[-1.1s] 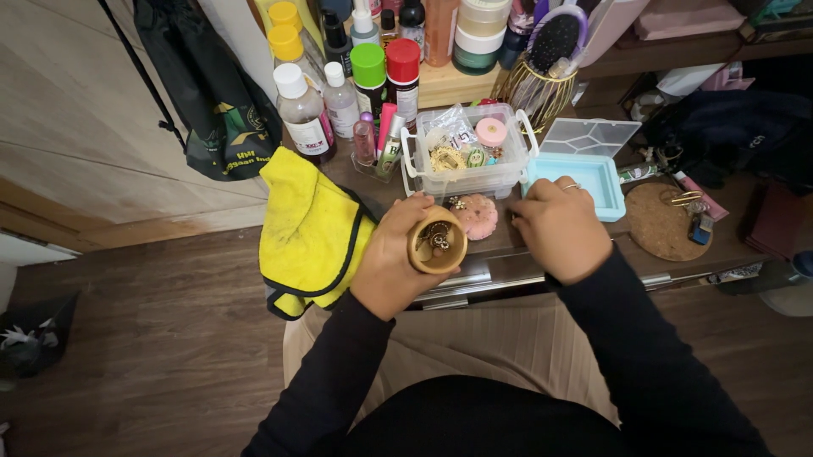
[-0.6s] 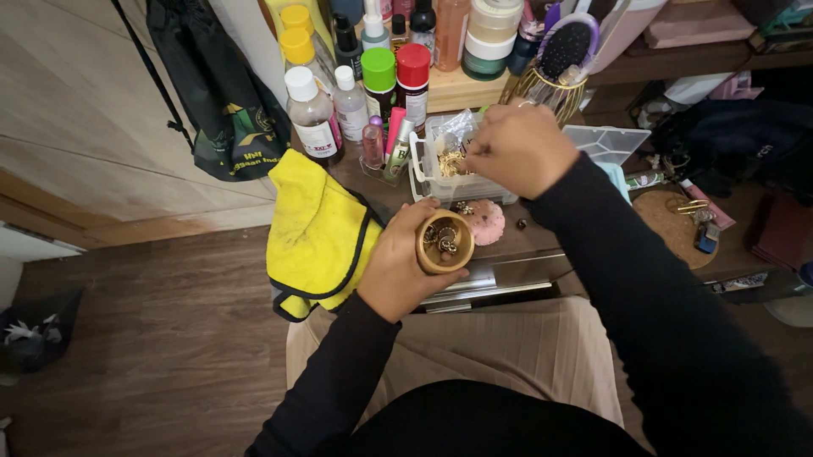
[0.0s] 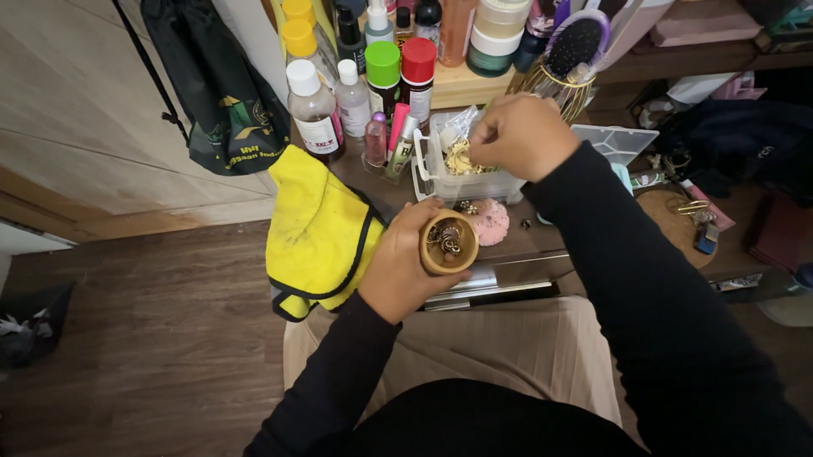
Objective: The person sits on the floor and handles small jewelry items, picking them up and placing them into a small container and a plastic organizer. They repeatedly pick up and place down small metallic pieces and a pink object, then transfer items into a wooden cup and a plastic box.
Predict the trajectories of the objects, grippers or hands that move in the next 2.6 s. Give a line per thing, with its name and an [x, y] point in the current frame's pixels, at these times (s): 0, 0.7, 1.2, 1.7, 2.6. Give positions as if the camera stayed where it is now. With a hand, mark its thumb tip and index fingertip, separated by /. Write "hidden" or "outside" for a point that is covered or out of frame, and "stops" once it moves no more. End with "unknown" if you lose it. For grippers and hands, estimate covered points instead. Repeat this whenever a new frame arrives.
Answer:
gold ornate jewelry piece: [461, 157] [469, 130] [473, 129] [457, 161] [471, 160]
right hand: [460, 157]/[481, 155] [487, 123]/[498, 133] [490, 119]/[500, 138] [464, 158]/[458, 139] [469, 131]/[477, 144]

